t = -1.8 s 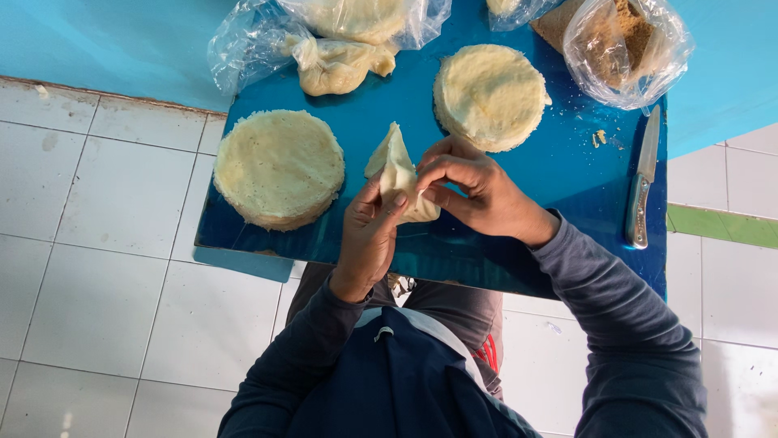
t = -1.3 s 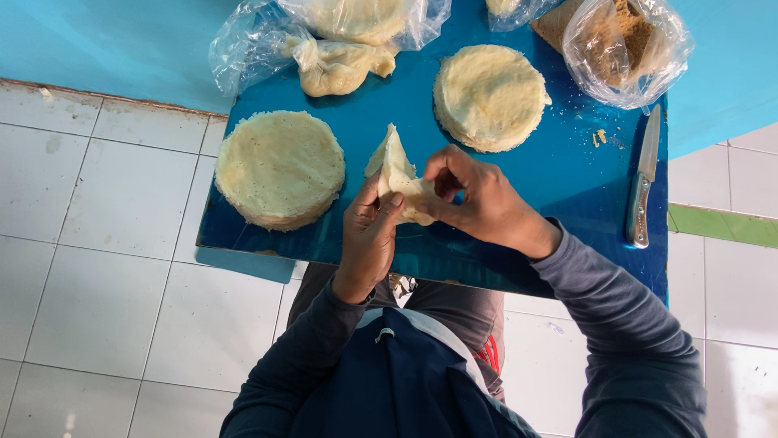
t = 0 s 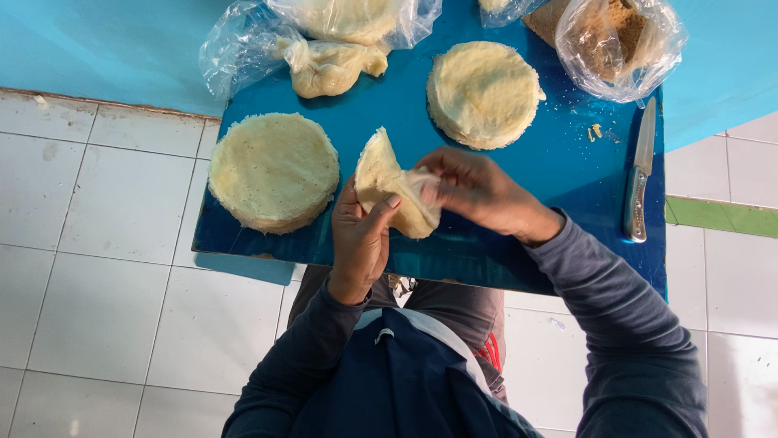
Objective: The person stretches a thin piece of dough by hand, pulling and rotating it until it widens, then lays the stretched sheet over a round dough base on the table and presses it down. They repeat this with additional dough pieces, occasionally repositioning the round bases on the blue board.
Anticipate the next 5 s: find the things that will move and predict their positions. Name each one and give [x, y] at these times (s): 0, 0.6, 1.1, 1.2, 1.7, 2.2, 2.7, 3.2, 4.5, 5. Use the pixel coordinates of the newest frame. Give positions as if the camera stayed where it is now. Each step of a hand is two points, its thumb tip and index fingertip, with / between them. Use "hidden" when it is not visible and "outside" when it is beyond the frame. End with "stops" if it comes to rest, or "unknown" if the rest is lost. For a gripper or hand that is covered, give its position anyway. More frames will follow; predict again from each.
small bunch of thin dough wrappers: [387, 185] [395, 191] [406, 198] [408, 203] [419, 215] [426, 235] [412, 196] [365, 184] [396, 185] [377, 184]
thin translucent dough sheet: [419, 195] [423, 175] [438, 178] [441, 180] [442, 186] [463, 194] [451, 185] [438, 181] [409, 216] [411, 197]
left hand: [393, 198]/[380, 167] [395, 202]/[393, 168] [418, 228]/[397, 167] [418, 231]/[401, 168] [423, 243]/[421, 185] [406, 248]/[419, 194] [366, 198]/[398, 176] [402, 210]/[319, 163] [391, 203]/[373, 152] [370, 205]/[349, 165]
right hand: [426, 193]/[416, 175] [437, 183]/[437, 170] [451, 168]/[446, 159] [456, 166]/[449, 157] [451, 166]/[456, 156] [477, 154]/[477, 146] [461, 152]/[453, 150] [482, 148]/[476, 145] [406, 195]/[422, 181] [426, 178]/[423, 173]

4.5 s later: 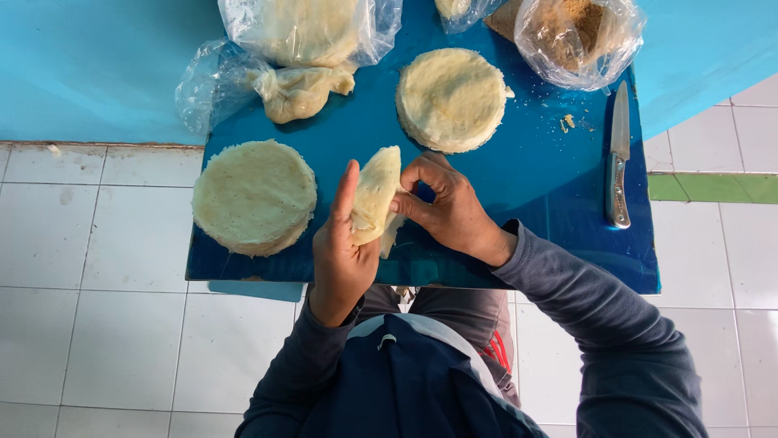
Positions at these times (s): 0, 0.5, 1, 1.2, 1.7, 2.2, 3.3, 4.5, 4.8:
small bunch of thin dough wrappers: [374, 197] [358, 198] [303, 204] [315, 206] [293, 203] [280, 200] [231, 211] [342, 195] [352, 190]
thin translucent dough sheet: [394, 225] [393, 207] [379, 201] [385, 214] [378, 238] [372, 242] [476, 182] [452, 96] [452, 96]
left hand: [374, 215]/[346, 169] [355, 218]/[326, 183] [317, 222]/[249, 215] [326, 224]/[249, 206] [300, 224]/[201, 203] [289, 226]/[194, 206] [233, 231]/[158, 221] [298, 219]/[289, 161] [338, 218]/[298, 159]
right hand: [389, 205]/[403, 190] [406, 187]/[402, 183] [399, 195]/[400, 180] [400, 201]/[400, 172] [384, 244]/[382, 231] [390, 244]/[383, 213] [520, 146]/[505, 139] [408, 203]/[396, 154] [397, 251]/[381, 214]

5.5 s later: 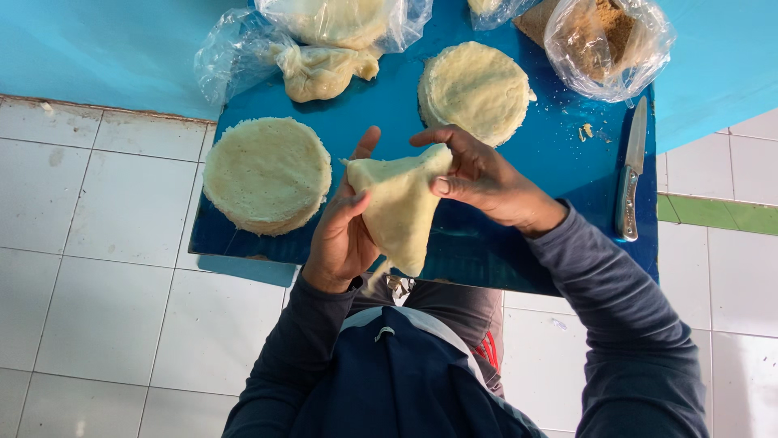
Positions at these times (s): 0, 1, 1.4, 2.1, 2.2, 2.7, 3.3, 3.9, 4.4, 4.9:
small bunch of thin dough wrappers: [399, 203] [430, 202] [430, 187] [428, 193] [427, 193] [430, 193] [427, 194] [409, 215] [402, 217] [394, 242]
thin translucent dough sheet: hidden hidden hidden hidden hidden [418, 205] [421, 200] [430, 199] [434, 220] [454, 236]
left hand: [363, 192]/[370, 137] [365, 201]/[414, 185] [354, 203]/[417, 192] [395, 218]/[396, 211] [389, 218]/[391, 210] [389, 214]/[391, 210] [399, 216]/[386, 202] [417, 226]/[420, 199] [418, 239]/[413, 204] [379, 259]/[389, 217]
right hand: [437, 181]/[418, 135] [467, 229]/[467, 205] [400, 239]/[397, 210] [417, 217]/[413, 209] [420, 217]/[417, 208] [426, 211]/[434, 195] [442, 209]/[440, 207] [453, 206]/[444, 197] [448, 225]/[437, 202] [470, 223]/[474, 204]

